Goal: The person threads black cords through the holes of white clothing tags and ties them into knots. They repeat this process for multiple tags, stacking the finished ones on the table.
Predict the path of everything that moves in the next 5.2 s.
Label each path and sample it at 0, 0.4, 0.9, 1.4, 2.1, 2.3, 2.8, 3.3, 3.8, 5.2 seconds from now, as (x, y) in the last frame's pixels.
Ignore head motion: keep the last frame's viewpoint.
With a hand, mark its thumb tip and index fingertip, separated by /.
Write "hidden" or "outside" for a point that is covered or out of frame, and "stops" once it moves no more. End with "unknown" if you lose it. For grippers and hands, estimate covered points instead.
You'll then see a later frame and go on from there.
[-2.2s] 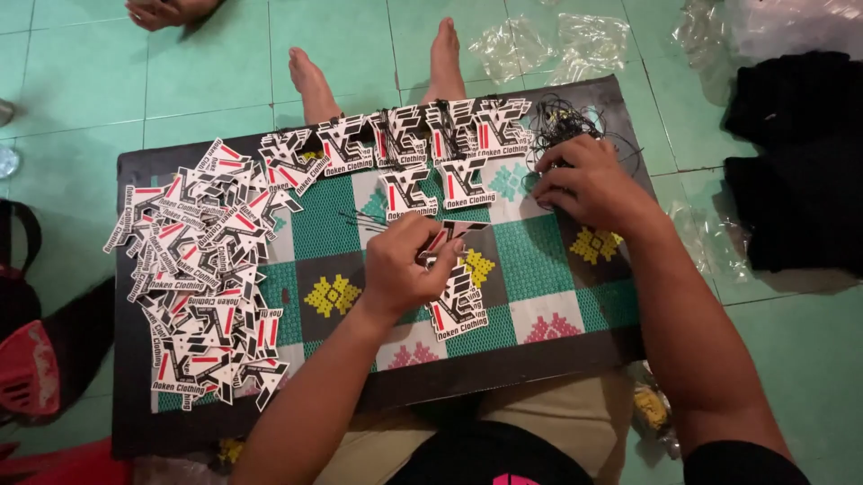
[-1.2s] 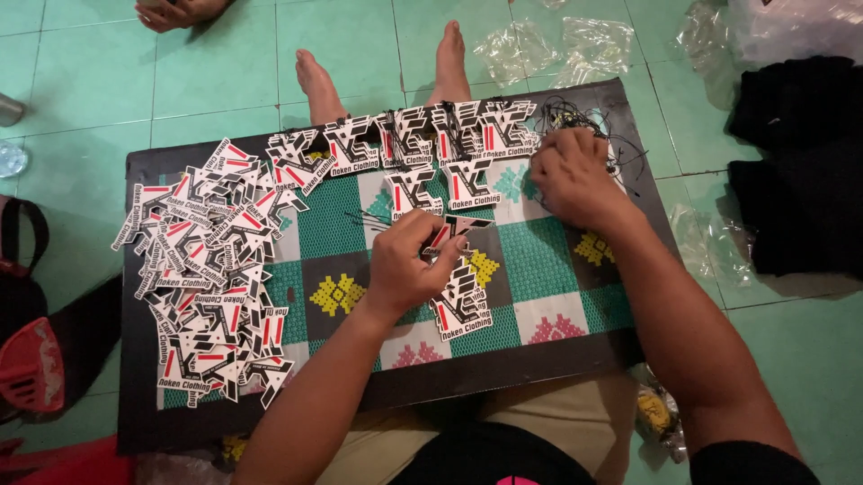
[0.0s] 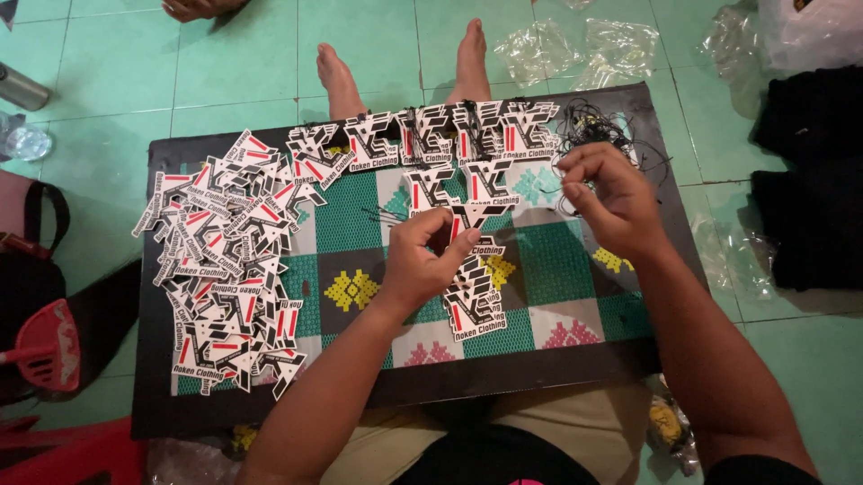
white clothing tag: (475, 226) (480, 231) (485, 234) (488, 235) (495, 250) (494, 258) (488, 264) (492, 285) (493, 318) (490, 312)
black cord: (556, 186) (533, 207) (509, 224) (507, 224) (497, 231) (490, 239) (480, 240) (430, 240) (436, 237) (444, 233)
left hand: (477, 229)/(452, 247) (472, 229)/(456, 249) (484, 239)/(470, 246) (487, 243)/(473, 246) (458, 228)/(485, 243) (474, 237)/(489, 223) (477, 223)/(486, 223) (385, 172)/(399, 174) (410, 212)/(414, 213) (428, 206)/(428, 201)
right hand: (568, 185)/(568, 182) (551, 203)/(545, 203) (521, 226)/(519, 227) (519, 225)/(519, 224) (510, 233)/(513, 231) (507, 240)/(510, 235) (498, 245)/(502, 239) (509, 265)/(500, 243) (498, 308)/(491, 297) (502, 338)/(497, 330)

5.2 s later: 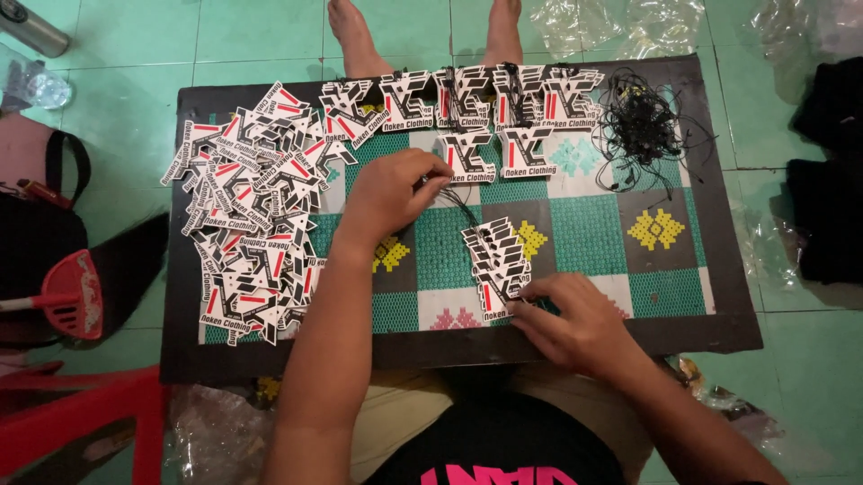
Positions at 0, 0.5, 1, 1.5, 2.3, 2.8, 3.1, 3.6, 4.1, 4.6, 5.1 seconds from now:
white clothing tag: hidden hidden hidden hidden hidden (296, 174) (453, 197) (511, 242) (490, 242) stops
black cord: (462, 209) (464, 208) (474, 225) (471, 223) hidden hidden hidden hidden hidden hidden hidden
black cord: hidden hidden hidden hidden hidden hidden hidden hidden (625, 165) (648, 157) (588, 190)
left hand: (448, 180)/(448, 175) (446, 173)/(444, 168) (474, 224)/(471, 216) (469, 217)/(463, 211) (316, 206)/(289, 189) (286, 163)/(290, 174) (423, 179)/(437, 183) (510, 253)/(499, 234) (486, 249)/(485, 247) (481, 247)/(484, 247) (475, 241)/(476, 219)
right hand: (516, 320)/(512, 311) (517, 318)/(511, 308) (520, 317)/(514, 307) (522, 314)/(514, 300) (537, 253)/(531, 232) (532, 255)/(525, 235) (531, 253)/(531, 216) (529, 267)/(524, 268) (624, 178)/(631, 153) (660, 149)/(666, 150) (606, 210)/(606, 215)

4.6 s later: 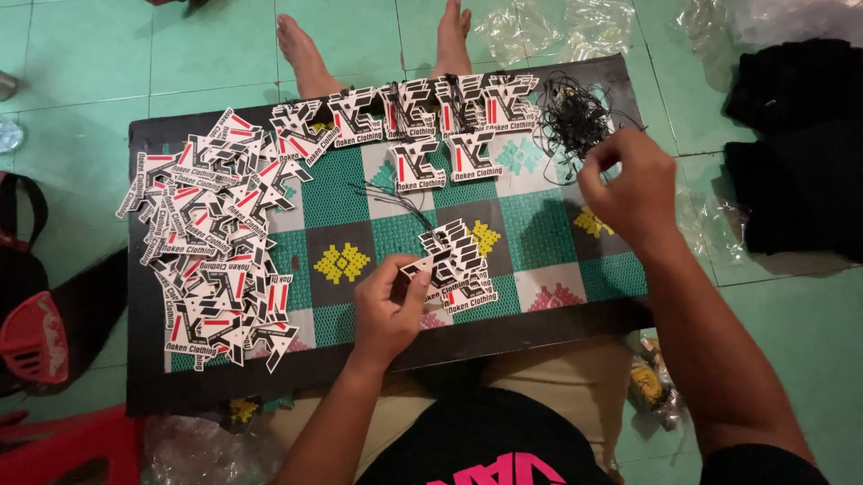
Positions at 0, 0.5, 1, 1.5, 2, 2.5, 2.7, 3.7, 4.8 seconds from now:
white clothing tag: (434, 271) (436, 266) (437, 276) (430, 260) (452, 269) (448, 270) (441, 260) (448, 277) (456, 279)
black cord: (583, 170) (514, 213) (448, 270) (454, 262) (459, 255) (477, 231) (503, 231) (461, 266) (457, 263)
left hand: (427, 273)/(431, 272) (422, 266)/(421, 245) (413, 264)/(446, 267) (416, 252)/(423, 251) (457, 273)/(456, 275) (455, 270)/(453, 258) (446, 267)/(424, 240) (457, 285)/(449, 261) (439, 272)/(443, 259)
right hand: (593, 161)/(597, 162) (532, 231)/(534, 236) (474, 320)/(478, 319) (495, 310)/(499, 304) (462, 272)/(461, 252) (491, 231)/(488, 233) (518, 223)/(517, 226) (466, 266)/(472, 266) (464, 259)/(469, 259)

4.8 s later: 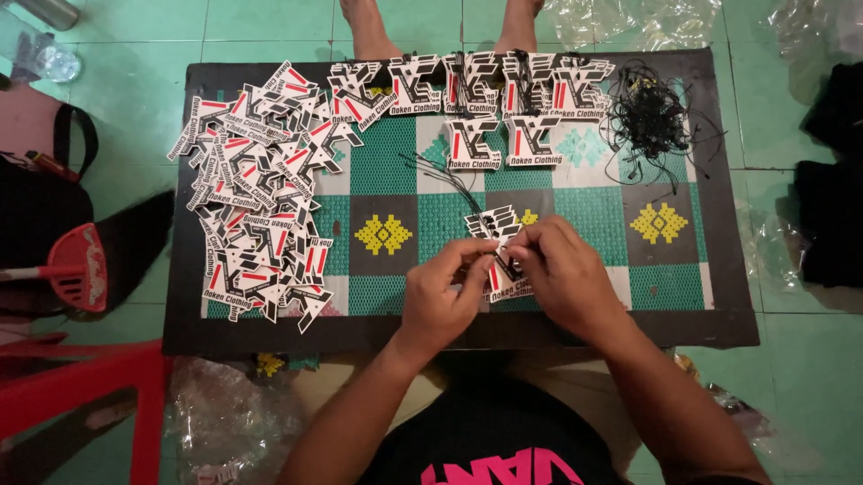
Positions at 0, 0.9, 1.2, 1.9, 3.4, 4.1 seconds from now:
white clothing tag: (502, 267) (500, 266) (501, 264) (501, 268) (496, 199) (504, 221)
black cord: (504, 251) (504, 251) (505, 251) (507, 254) (542, 186) (514, 208)
left hand: (487, 257)/(493, 245) (490, 256)/(494, 243) (489, 257)/(493, 245) (498, 263)/(500, 251) (472, 191)/(478, 181) (491, 209)/(495, 196)
right hand: (512, 247)/(517, 248) (515, 248)/(522, 249) (517, 250)/(521, 252) (514, 248)/(522, 249) (555, 188)/(553, 175) (523, 202)/(521, 201)

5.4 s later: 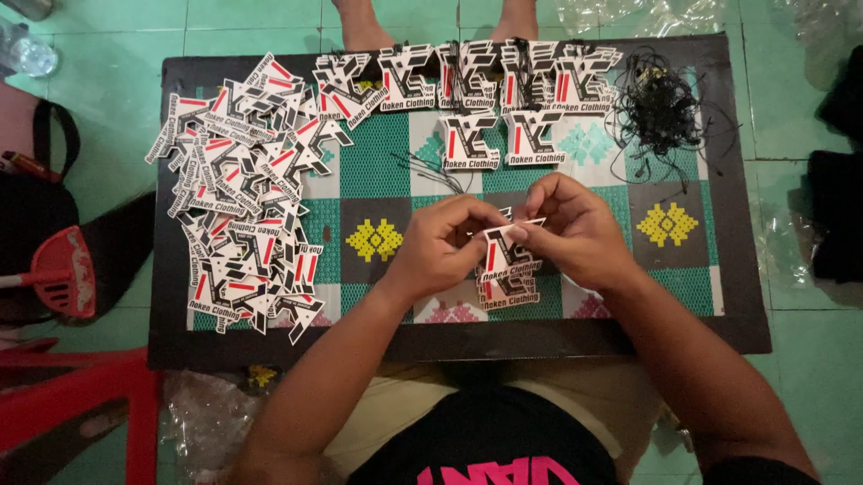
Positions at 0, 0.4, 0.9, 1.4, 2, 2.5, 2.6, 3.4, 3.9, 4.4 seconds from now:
white clothing tag: (508, 249) (507, 251) (516, 285) (517, 284) (515, 286) (514, 286) (516, 287) (516, 288) (511, 283) (509, 285)
black cord: (502, 228) (498, 228) (466, 198) (472, 196) (485, 218) (485, 215) (485, 216) (488, 218) hidden hidden
stack of corded clothing tags: (508, 276) (508, 276) (508, 276) (508, 276) (508, 276) (508, 276) (508, 276) (508, 276) (521, 265) (528, 269)
left hand: (489, 236)/(503, 220) (489, 235)/(500, 226) (437, 167)/(436, 167) (449, 168)/(452, 167) (466, 216)/(471, 213) (464, 204)/(466, 209) (465, 201)/(468, 206) (465, 200)/(473, 208) (477, 253)/(474, 237) (477, 285)/(476, 255)
right hand: (514, 228)/(531, 205) (508, 231)/(523, 211) (541, 274)/(538, 265) (519, 269)/(516, 266) (526, 295)/(529, 282) (530, 299)/(533, 285) (525, 303)/(532, 283) (518, 314)/(526, 283) (516, 308)/(524, 270) (516, 307)/(517, 265)

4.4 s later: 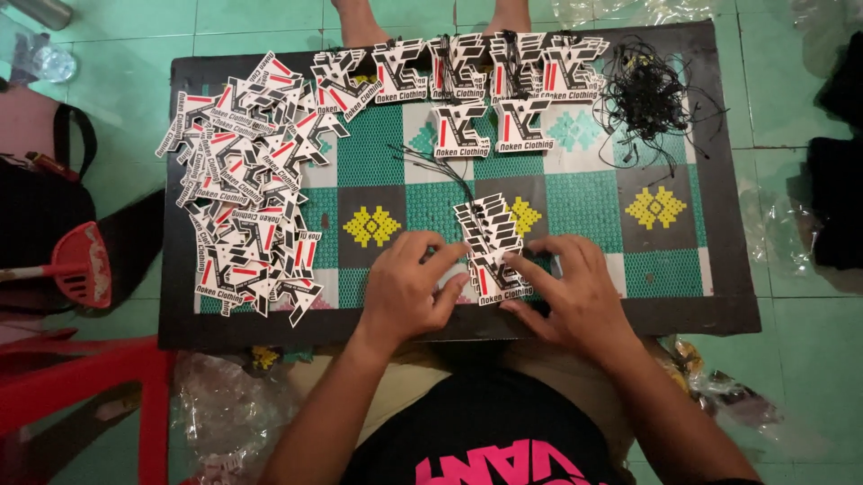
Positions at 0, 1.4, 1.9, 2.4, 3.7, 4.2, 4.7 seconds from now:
stack of corded clothing tags: (492, 248) (482, 246) (478, 246) (477, 248) (476, 256) (480, 262) (483, 260)
left hand: (467, 276)/(466, 247) (468, 271)/(468, 239) (464, 260)/(460, 219) (463, 261)/(461, 224) (482, 282)/(454, 208) (479, 272)/(458, 221) (485, 301)/(462, 224)
right hand: (507, 298)/(507, 256) (501, 264)/(507, 215) (499, 269)/(501, 220) (502, 268)/(504, 221) (504, 315)/(499, 200) (505, 313)/(499, 216) (505, 300)/(499, 224)

